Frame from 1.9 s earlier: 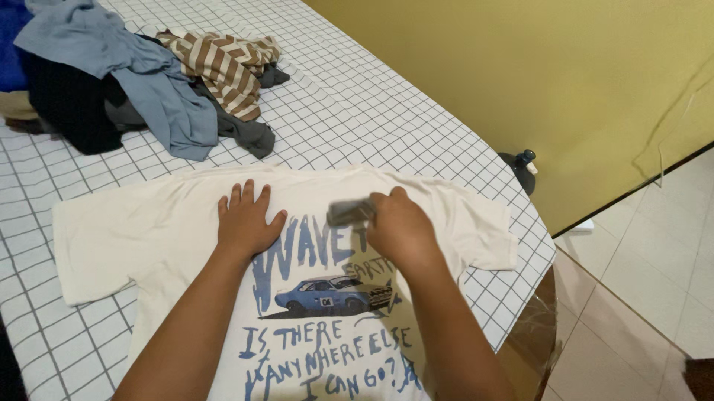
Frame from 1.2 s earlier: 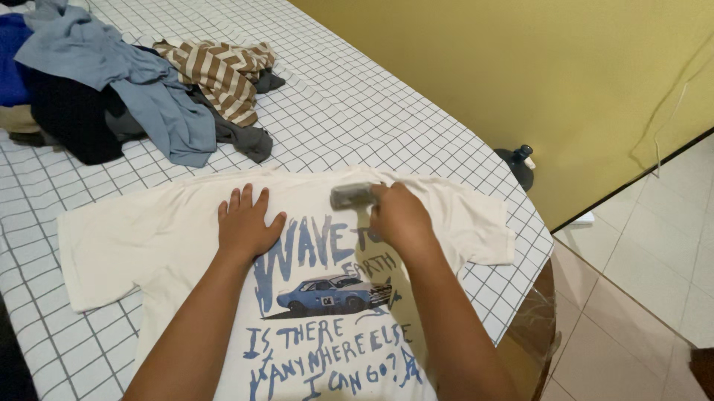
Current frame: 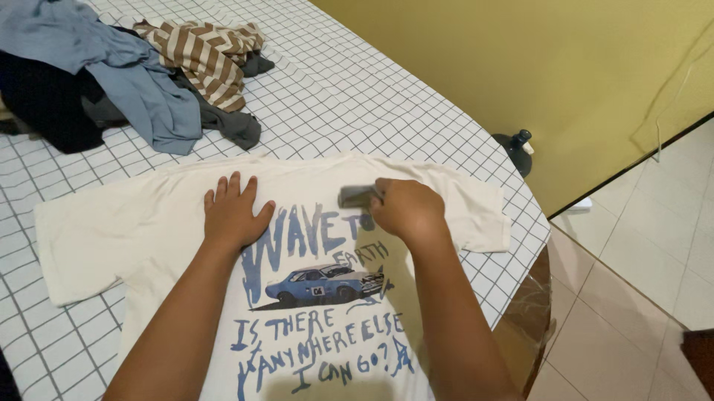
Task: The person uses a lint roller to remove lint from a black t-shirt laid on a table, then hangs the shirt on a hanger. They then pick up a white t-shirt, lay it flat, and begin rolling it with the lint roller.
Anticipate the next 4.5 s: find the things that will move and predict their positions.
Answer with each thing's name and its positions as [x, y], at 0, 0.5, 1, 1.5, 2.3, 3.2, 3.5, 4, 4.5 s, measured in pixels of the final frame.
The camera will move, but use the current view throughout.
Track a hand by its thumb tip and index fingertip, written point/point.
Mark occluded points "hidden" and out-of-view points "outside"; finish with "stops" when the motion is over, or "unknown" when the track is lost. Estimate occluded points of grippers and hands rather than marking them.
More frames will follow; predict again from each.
gray lint roller: [361, 197] [370, 223] [354, 172] [368, 229] [362, 220] [345, 190] [342, 166] [342, 170] [346, 172]
left hand: [270, 205]/[251, 178] [269, 205]/[250, 176] [268, 204]/[250, 176] [239, 192]/[220, 172] [236, 190]/[217, 170] [268, 202]/[261, 178] [266, 201]/[258, 176] [267, 175]/[261, 164] [367, 362]/[371, 331]
right hand: [376, 203]/[379, 191] [399, 216]/[402, 198] [366, 202]/[376, 175] [380, 197]/[387, 185] [389, 204]/[392, 190] [368, 204]/[364, 178] [361, 201]/[360, 169] [355, 209]/[354, 174] [366, 217]/[364, 181]

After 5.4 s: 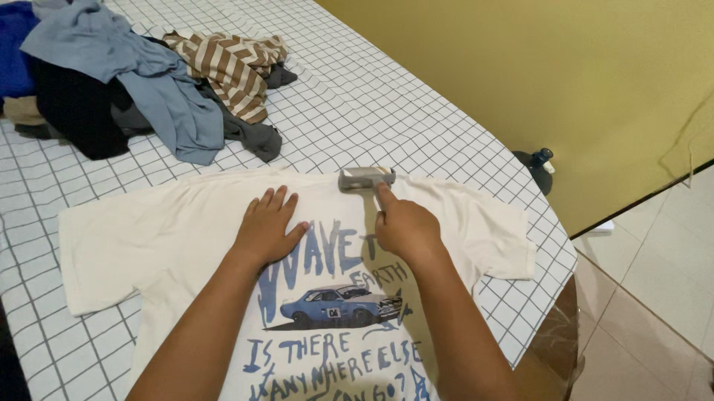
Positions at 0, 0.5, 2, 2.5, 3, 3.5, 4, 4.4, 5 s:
gray lint roller: [368, 179] [354, 200] [339, 183] [334, 238] [337, 224] [346, 253] [351, 289] [328, 237] [337, 217]
left hand: [305, 226]/[293, 194] [306, 226]/[292, 192] [305, 226]/[290, 193] [305, 225]/[290, 192] [300, 220]/[291, 192] [299, 221]/[290, 192] [299, 219]/[290, 192] [297, 218]/[290, 192] [290, 216]/[285, 191]
right hand: [383, 216]/[382, 184] [375, 225]/[371, 210] [353, 228]/[352, 193] [356, 213]/[361, 186] [353, 225]/[356, 203] [373, 231]/[372, 207] [360, 234]/[363, 209] [352, 227]/[357, 211] [351, 247]/[352, 225]

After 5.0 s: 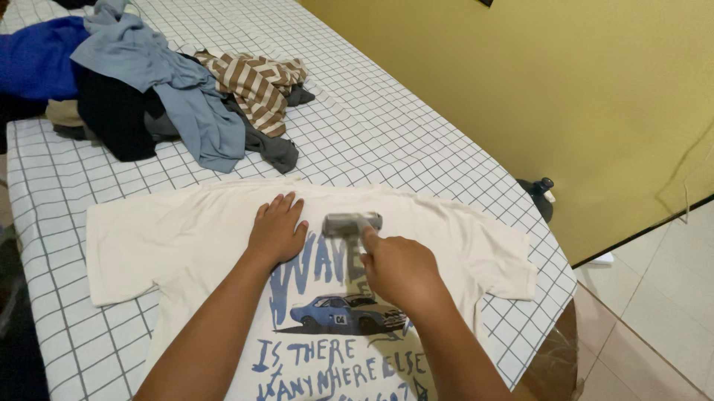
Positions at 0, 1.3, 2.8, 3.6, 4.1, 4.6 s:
gray lint roller: [354, 225] [343, 205] [307, 207] [299, 200] [295, 194] [293, 193]
left hand: [304, 224]/[299, 200] [302, 226]/[298, 202] [307, 240]/[297, 209] [289, 239]/[283, 211] [286, 232]/[278, 207] [283, 231]/[274, 206]
right hand: [367, 255]/[368, 234] [346, 249]/[349, 217] [360, 237]/[373, 213] stops

